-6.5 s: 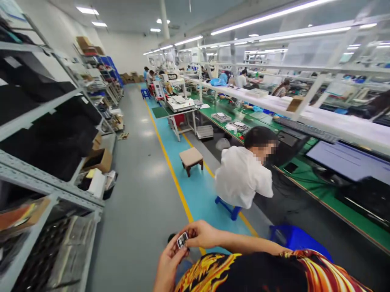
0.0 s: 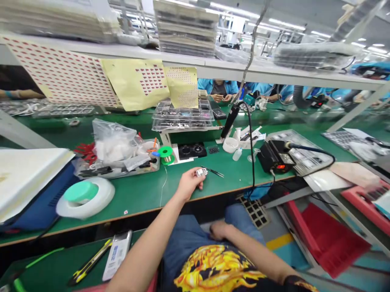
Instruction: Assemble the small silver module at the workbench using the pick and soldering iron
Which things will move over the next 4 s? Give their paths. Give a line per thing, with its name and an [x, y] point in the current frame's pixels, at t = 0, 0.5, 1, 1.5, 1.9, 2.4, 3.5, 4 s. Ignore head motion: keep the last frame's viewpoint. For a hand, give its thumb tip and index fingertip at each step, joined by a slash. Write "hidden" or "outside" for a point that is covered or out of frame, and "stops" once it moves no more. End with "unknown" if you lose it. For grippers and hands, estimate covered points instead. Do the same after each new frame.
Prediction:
small silver module with wired battery: [201, 172] [198, 173] [192, 175] [190, 173] [193, 173] stops
thin black tweezers (pick): [215, 172] [210, 173] [207, 167] [206, 159] [210, 157] [209, 160] stops
left hand: [208, 177]/[204, 171] [204, 178]/[200, 169] [199, 179]/[193, 170] [197, 177]/[189, 169] [200, 177]/[192, 169] stops

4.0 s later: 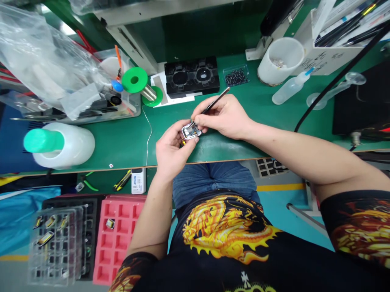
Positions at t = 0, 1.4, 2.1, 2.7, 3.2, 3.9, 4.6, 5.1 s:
thin black tweezers (pick): [212, 104] [211, 105] [212, 104] [211, 104] [211, 104] [211, 104] [209, 107] [222, 79]
right hand: [193, 119]/[194, 121] [190, 119]/[193, 120] [190, 122]/[194, 122] [191, 120]/[193, 119] [190, 121]/[193, 120] [189, 120]/[193, 120] [189, 123]/[195, 122] [201, 82]/[210, 91]

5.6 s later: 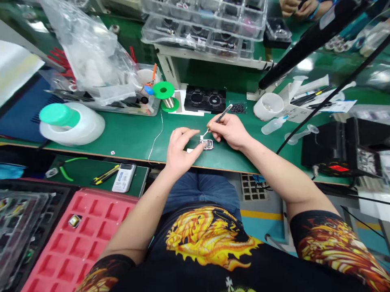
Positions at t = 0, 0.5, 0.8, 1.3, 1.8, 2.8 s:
thin black tweezers (pick): [219, 119] [202, 125] [207, 122] [204, 124] stops
tiny white square component: [202, 138] [154, 142] [124, 145] hidden hidden hidden
left hand: [205, 144]/[201, 133] [201, 142]/[201, 140] [133, 147]/[131, 142] [113, 154]/[112, 147] [117, 160]/[115, 147] [111, 156]/[116, 155]

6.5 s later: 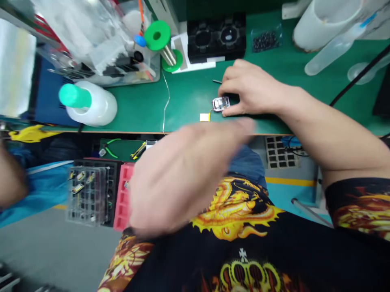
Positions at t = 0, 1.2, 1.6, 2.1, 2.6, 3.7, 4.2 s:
small silver module with wired battery: [221, 104] [217, 108] [217, 111] [213, 113] [218, 113] [219, 111] [219, 108]
thin black tweezers (pick): [217, 82] [217, 82] [217, 82] [217, 82] [217, 82] [226, 80] [262, 44]
left hand: [207, 146]/[204, 125] [209, 112]/[206, 110] [210, 107]/[206, 100] [206, 107]/[202, 102] [212, 117]/[209, 110] [219, 126]/[224, 120] [217, 124]/[225, 116]
right hand: [220, 119]/[219, 104] [216, 114]/[215, 108] [216, 117]/[217, 110] [214, 129]/[205, 107] [212, 127]/[217, 112] [230, 86]/[235, 87] [243, 66]/[241, 69]

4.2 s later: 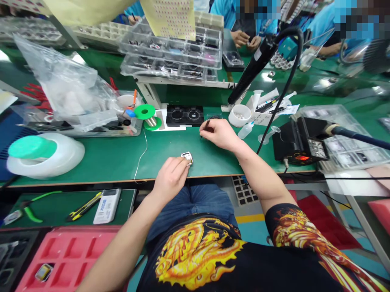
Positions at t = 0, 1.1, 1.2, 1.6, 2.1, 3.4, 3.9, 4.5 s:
thin black tweezers (pick): [208, 128] [243, 86] [245, 85] [240, 87] [237, 86] [238, 85] [239, 87] [239, 81]
right hand: [201, 134]/[200, 135] [242, 86]/[240, 85] [244, 85]/[241, 85] [236, 85]/[233, 84] [234, 86]/[232, 86] [234, 85]/[232, 87] [234, 89]/[232, 90] [235, 84]/[232, 85]

